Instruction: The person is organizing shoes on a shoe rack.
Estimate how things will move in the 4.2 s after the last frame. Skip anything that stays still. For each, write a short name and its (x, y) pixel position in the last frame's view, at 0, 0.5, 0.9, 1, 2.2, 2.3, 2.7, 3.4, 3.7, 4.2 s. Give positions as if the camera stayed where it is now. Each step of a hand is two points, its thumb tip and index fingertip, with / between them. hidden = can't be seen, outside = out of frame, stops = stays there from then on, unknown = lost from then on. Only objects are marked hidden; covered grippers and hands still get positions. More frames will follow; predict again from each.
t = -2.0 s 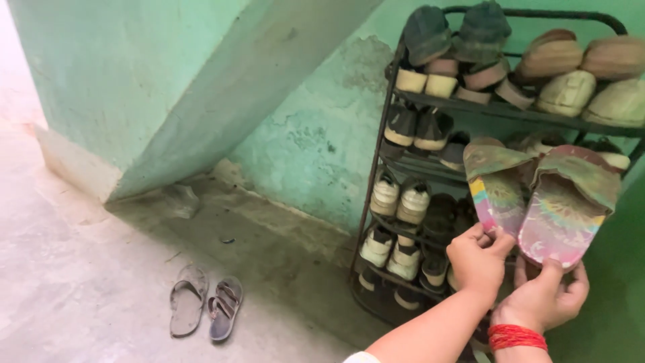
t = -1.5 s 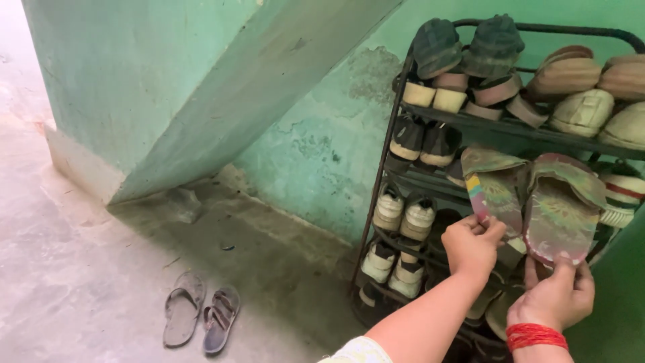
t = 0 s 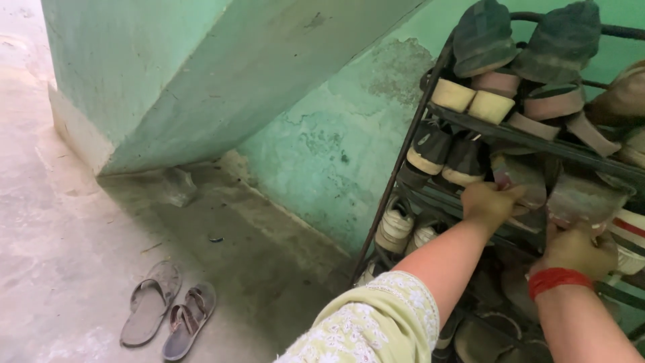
pink tie-dye slide sandal: (519, 177) (520, 185) (519, 182) (519, 180) (516, 179) (517, 177) (518, 173) (513, 170) stops
pink tie-dye slide sandal: (584, 200) (586, 208) (575, 202) (575, 201) (578, 198) (578, 199) (582, 196) (580, 192) (573, 186) (572, 185)
left hand: (526, 191)/(511, 193) (526, 196)/(513, 198) (549, 200)/(495, 187) (555, 211)/(492, 180) (518, 199)/(483, 183) (521, 201)/(488, 190) (541, 227)/(520, 193) (535, 229)/(516, 188) (523, 227)/(510, 192) (515, 229)/(503, 181)
right hand: (592, 218)/(585, 213) (591, 237)/(614, 231) (598, 224)/(615, 224) unknown

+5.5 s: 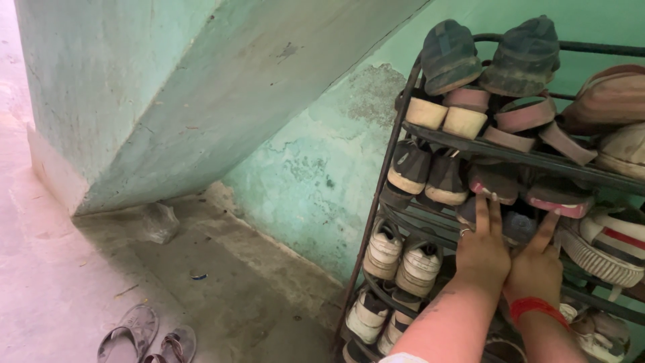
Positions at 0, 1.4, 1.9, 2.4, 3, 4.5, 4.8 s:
white sneaker with red and navy stripes: (608, 247) (608, 247) (608, 247) (608, 247) (621, 243) (607, 240) (604, 237)
left hand: (502, 245)/(488, 196) (505, 238)/(494, 196) (521, 246)/(510, 204) (540, 255)/(544, 210) (592, 271)/(614, 228) (577, 266)/(579, 239) (578, 273)/(580, 235)
right hand: (504, 249)/(566, 213) (517, 243)/(562, 212) (599, 303)/(618, 282) (612, 272)/(629, 276) (571, 294)/(616, 227) (579, 287)/(602, 238) (590, 274)/(610, 233)

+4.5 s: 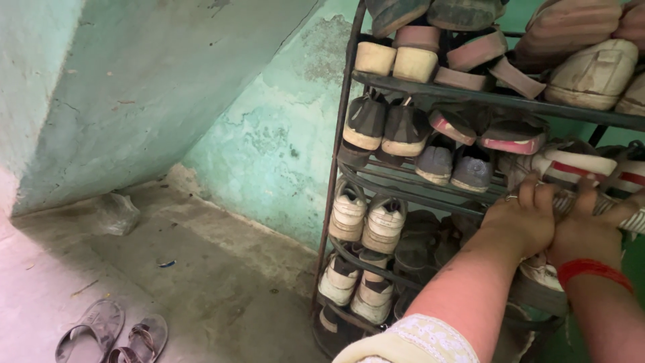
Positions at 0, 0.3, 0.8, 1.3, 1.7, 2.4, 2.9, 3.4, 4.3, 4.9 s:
left hand: (546, 212)/(548, 184) (547, 218)/(549, 181) (545, 209)/(540, 187) (546, 213)/(544, 182) (561, 212)/(545, 187) (555, 217)/(548, 185) (555, 211)/(556, 170) (557, 211)/(560, 170) (542, 230)/(545, 168) (545, 214)/(547, 168)
right hand: (550, 233)/(570, 181) (560, 219)/(578, 176) (569, 215)/(580, 197) (558, 220)/(583, 193) (558, 209)/(634, 194) (556, 208)/(618, 177) (558, 208)/(633, 194) (557, 215)/(586, 192) (569, 209)/(575, 203) (556, 214)/(579, 199)

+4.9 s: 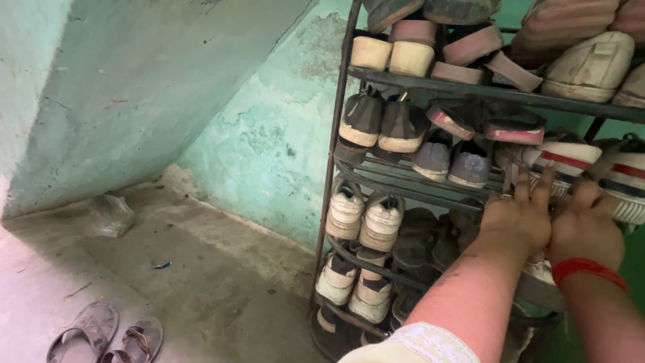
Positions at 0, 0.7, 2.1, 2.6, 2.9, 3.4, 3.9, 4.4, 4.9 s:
white sneaker with red and navy stripes: (622, 179) (625, 182) (623, 183) (621, 183) (624, 181) (624, 181) (610, 185) hidden hidden
black shoe: (414, 239) (414, 239) (414, 239) (414, 239) (414, 239) (414, 239) (414, 239) (414, 239) (410, 225)
black shoe: (451, 240) (451, 240) (451, 240) (451, 240) (451, 240) (451, 240) (451, 240) (451, 240) (438, 236)
left hand: (545, 211)/(546, 164) (543, 211)/(549, 163) (540, 213)/(545, 168) (539, 212)/(546, 168) (538, 211)/(546, 167) (539, 215)/(549, 173) (492, 275)/(519, 239) (434, 271)/(424, 225) (423, 249)/(416, 215)
right hand: (555, 211)/(578, 196) (560, 204)/(569, 189) (557, 210)/(568, 199) (557, 210)/(571, 202) (556, 210)/(563, 197) (556, 209)/(564, 199) (568, 213)/(575, 195) (481, 269)/(499, 249) (428, 251)/(450, 238)

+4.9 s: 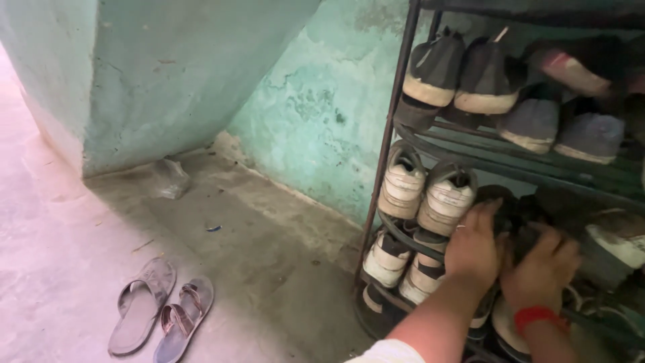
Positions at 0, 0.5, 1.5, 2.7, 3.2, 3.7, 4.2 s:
black shoe: (532, 224) (536, 239) (543, 235) (541, 221) stops
left hand: (503, 238)/(495, 198) (510, 242)/(503, 208) (512, 237)/(510, 201) (527, 242)/(511, 215) (519, 252)/(518, 223) (517, 261)/(520, 226) (509, 262)/(515, 230)
right hand: (506, 241)/(536, 227) (520, 250)/(576, 255) (544, 263)/(576, 256) (534, 248)/(570, 250) (520, 252)/(549, 238) (517, 260)/(547, 240) (521, 259)/(553, 242)

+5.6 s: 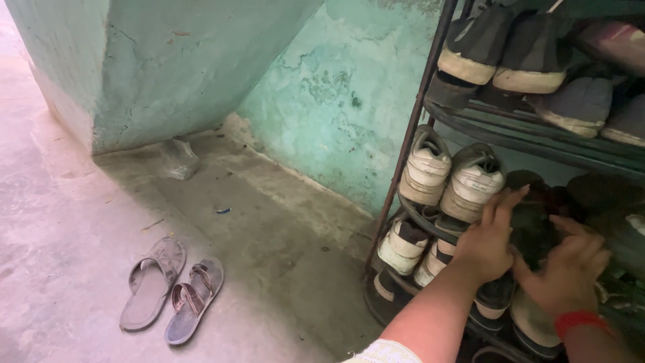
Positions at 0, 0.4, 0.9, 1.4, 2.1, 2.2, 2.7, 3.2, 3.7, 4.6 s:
left hand: (510, 249)/(522, 187) (508, 245)/(521, 189) (515, 249)/(520, 190) (517, 255)/(522, 194) (516, 257)/(521, 196) (529, 246)/(519, 193) (527, 245)/(517, 191) (512, 252)/(516, 193) (510, 251)/(514, 211) (520, 248)/(530, 190)
right hand: (515, 255)/(561, 222) (516, 247)/(566, 227) (525, 250)/(561, 221) (536, 248)/(563, 225) (547, 254)/(570, 223) (548, 254)/(574, 223) (553, 256)/(579, 228) (529, 238)/(570, 227) (555, 253)/(574, 227) (529, 243)/(559, 220)

